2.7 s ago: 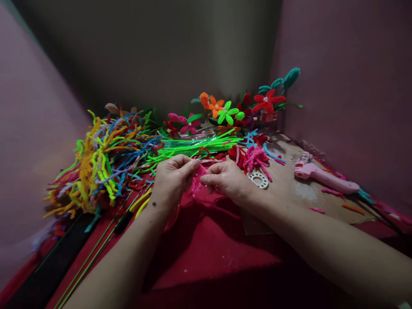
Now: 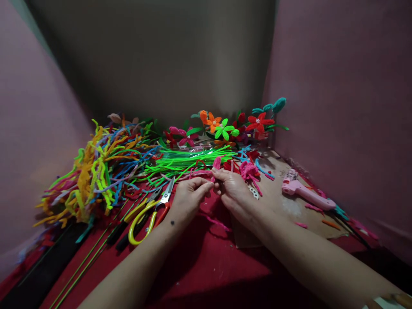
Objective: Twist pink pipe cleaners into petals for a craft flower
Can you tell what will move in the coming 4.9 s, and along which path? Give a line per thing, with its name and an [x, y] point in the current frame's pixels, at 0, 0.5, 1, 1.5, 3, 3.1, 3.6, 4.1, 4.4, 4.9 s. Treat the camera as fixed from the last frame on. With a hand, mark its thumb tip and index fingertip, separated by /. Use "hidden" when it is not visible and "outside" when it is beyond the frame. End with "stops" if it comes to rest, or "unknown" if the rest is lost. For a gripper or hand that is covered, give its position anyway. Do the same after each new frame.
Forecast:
pink pipe cleaner petal: [217, 166] [215, 168] [207, 171] [206, 171] [195, 187] [194, 187] [197, 181] [197, 177] [197, 177] [200, 179]
long pink pipe cleaner: [205, 216] [222, 228] [193, 213] [194, 212] [191, 208] [191, 208] [191, 207] [191, 210] stops
left hand: [215, 184]/[212, 191] [215, 200]/[220, 200] [199, 180]/[199, 181] [199, 184]/[199, 185] [197, 176]/[192, 181] [196, 176]/[192, 181] [196, 172]/[196, 181] [204, 181]/[200, 189] [204, 178]/[198, 190] [204, 184]/[199, 192]
right hand: [211, 170]/[217, 176] [209, 172]/[216, 180] [204, 183]/[206, 186] [203, 179]/[205, 183] [196, 196]/[203, 201] [196, 195]/[203, 201] [198, 191]/[205, 196] [200, 192]/[206, 197] [199, 193]/[207, 198] [201, 190]/[207, 196]

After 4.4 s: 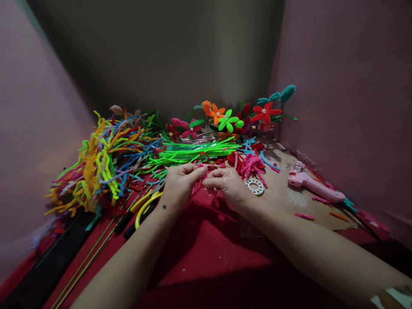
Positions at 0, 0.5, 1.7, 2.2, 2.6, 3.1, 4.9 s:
pink pipe cleaner petal: [201, 167] [204, 170] [214, 165] [227, 155] [226, 159] [224, 160] [221, 161]
long pink pipe cleaner: [196, 200] [196, 202] [199, 203] [209, 207] [215, 210] [214, 210] [197, 206]
left hand: [208, 168]/[202, 181] [208, 174]/[203, 182] [205, 180]/[203, 184] [212, 173]/[212, 175] [220, 173]/[218, 179] [218, 175]/[217, 177] unknown
right hand: [203, 183]/[212, 188] [205, 181]/[211, 187] [208, 172]/[217, 180] [221, 157]/[224, 165] [218, 161]/[222, 170] [216, 161]/[222, 170] [214, 164]/[221, 167]

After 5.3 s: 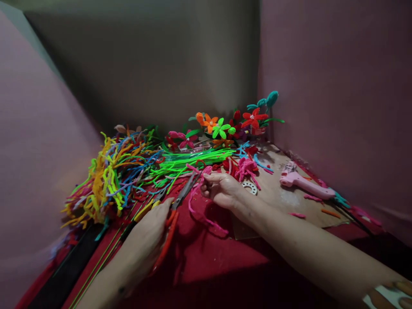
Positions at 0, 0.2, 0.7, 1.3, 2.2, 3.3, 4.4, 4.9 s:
pink pipe cleaner petal: [207, 173] [206, 174] [202, 177] [187, 176] [200, 176] [211, 168] [208, 161] [243, 152]
long pink pipe cleaner: [194, 213] [195, 213] [198, 214] [197, 214] [197, 215] [207, 220] [201, 215] [206, 222]
yellow and red scissors: [174, 209] [181, 207] [184, 206] [171, 202] [160, 208] stops
left hand: [169, 219]/[178, 199] [177, 219]/[187, 199] [175, 216]/[183, 205] [173, 212]/[175, 217] [205, 179]/[205, 181] [213, 178]/[212, 186] [206, 177]/[204, 179] [235, 163]/[232, 167]
right hand: [204, 177]/[208, 177] [203, 181]/[207, 180] [201, 187]/[203, 183] [181, 183]/[183, 180] [197, 187]/[206, 194] [208, 174]/[210, 178] [212, 175]/[208, 178] [203, 184]/[203, 185]

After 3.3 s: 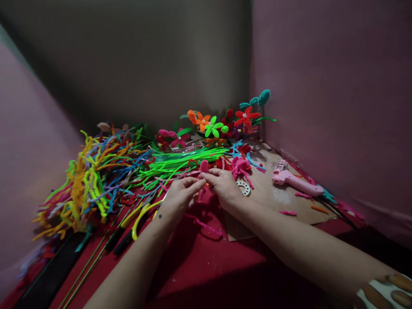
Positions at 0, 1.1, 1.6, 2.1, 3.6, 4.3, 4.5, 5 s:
pink pipe cleaner petal: [204, 168] [201, 161] [236, 151] hidden hidden hidden hidden hidden
long pink pipe cleaner: [200, 223] [194, 217] [199, 224] [191, 217] [161, 195] [161, 197] [158, 198] [157, 177]
left hand: [206, 179]/[205, 187] [199, 178]/[197, 180] [228, 163]/[226, 167] [213, 160]/[212, 163] [141, 164]/[138, 162] [120, 154]/[123, 158] [113, 150]/[114, 156] [93, 161]/[86, 162]
right hand: [201, 174]/[203, 179] [205, 176]/[201, 179] [196, 185]/[196, 186] [198, 186]/[196, 190] [179, 213]/[177, 222] [190, 217]/[189, 226] [189, 223]/[188, 234] [197, 175]/[206, 182]

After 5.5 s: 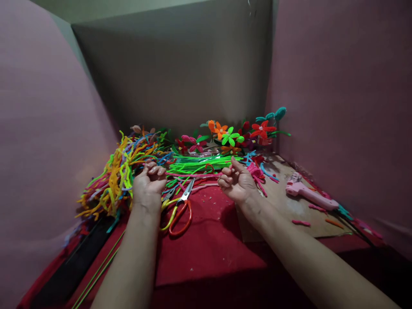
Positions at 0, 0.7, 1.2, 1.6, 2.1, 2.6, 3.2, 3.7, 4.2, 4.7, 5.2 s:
long pink pipe cleaner: [191, 176] [195, 178] [195, 176] [194, 173] [194, 170] [203, 176] [203, 173] [204, 175] [200, 184] [198, 190] [198, 186]
left hand: [149, 165]/[147, 163] [154, 167]/[152, 166] [156, 167]/[154, 165] [149, 165]/[144, 163] [156, 160]/[160, 156] [172, 160]/[181, 156] [199, 163]/[203, 161] [196, 161]/[199, 167] [185, 160]/[188, 166] [181, 159]/[184, 166] [181, 158]/[187, 167]
right hand: [231, 158]/[235, 170] [229, 165]/[232, 157] [234, 158]/[234, 160] [230, 164]/[234, 164] [236, 154]/[238, 156] [225, 163]/[222, 160] [208, 176]/[207, 184] [207, 181]/[205, 182] [202, 192]/[207, 199] [205, 185]/[201, 194] [201, 193]/[204, 195]

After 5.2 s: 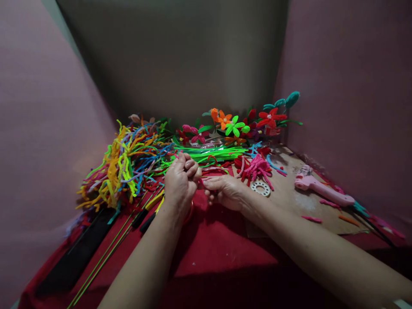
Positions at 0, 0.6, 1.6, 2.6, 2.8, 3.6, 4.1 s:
long pink pipe cleaner: [200, 179] [198, 156] [197, 155] [197, 156] [198, 156] [197, 158] [205, 155]
left hand: [181, 149]/[188, 159] [206, 160]/[207, 161] [208, 161]/[208, 166] [210, 161]/[209, 167] [214, 163]/[212, 168] [214, 165]/[207, 171] [218, 168]/[215, 171]
right hand: [203, 186]/[207, 189] [206, 175]/[206, 177] [208, 177]/[207, 177] [213, 177]/[212, 180] [213, 176]/[213, 182] [215, 170]/[211, 178] [215, 176]/[214, 178]

